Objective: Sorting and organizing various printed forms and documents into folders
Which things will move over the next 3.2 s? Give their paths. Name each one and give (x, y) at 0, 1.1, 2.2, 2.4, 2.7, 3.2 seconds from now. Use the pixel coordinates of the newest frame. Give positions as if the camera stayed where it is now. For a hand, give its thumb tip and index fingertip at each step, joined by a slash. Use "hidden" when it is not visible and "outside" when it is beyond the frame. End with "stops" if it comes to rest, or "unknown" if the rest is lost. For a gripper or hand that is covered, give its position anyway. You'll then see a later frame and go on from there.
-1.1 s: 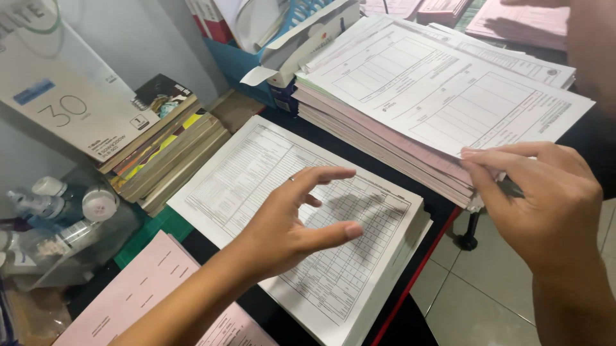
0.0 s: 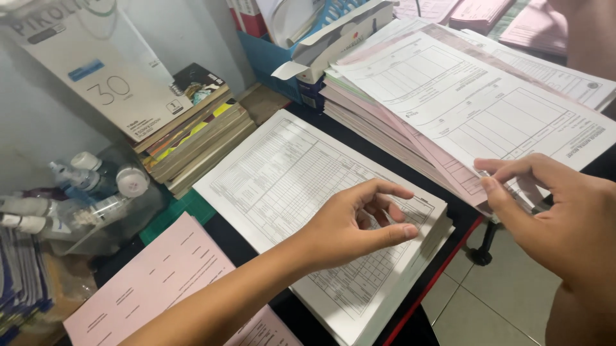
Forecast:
white printed form sheet: (470, 100) (301, 211) (315, 203) (319, 200) (317, 204) (318, 206)
left hand: (414, 232)/(414, 200) (210, 198)/(174, 160) (207, 194)/(219, 172) (210, 188)/(223, 180) (202, 196)/(214, 187) (196, 195)/(206, 196)
right hand: (491, 175)/(494, 190) (397, 315)/(351, 243) (431, 294)/(375, 200) (426, 278)/(382, 199) (414, 277)/(377, 199) (413, 280)/(380, 205)

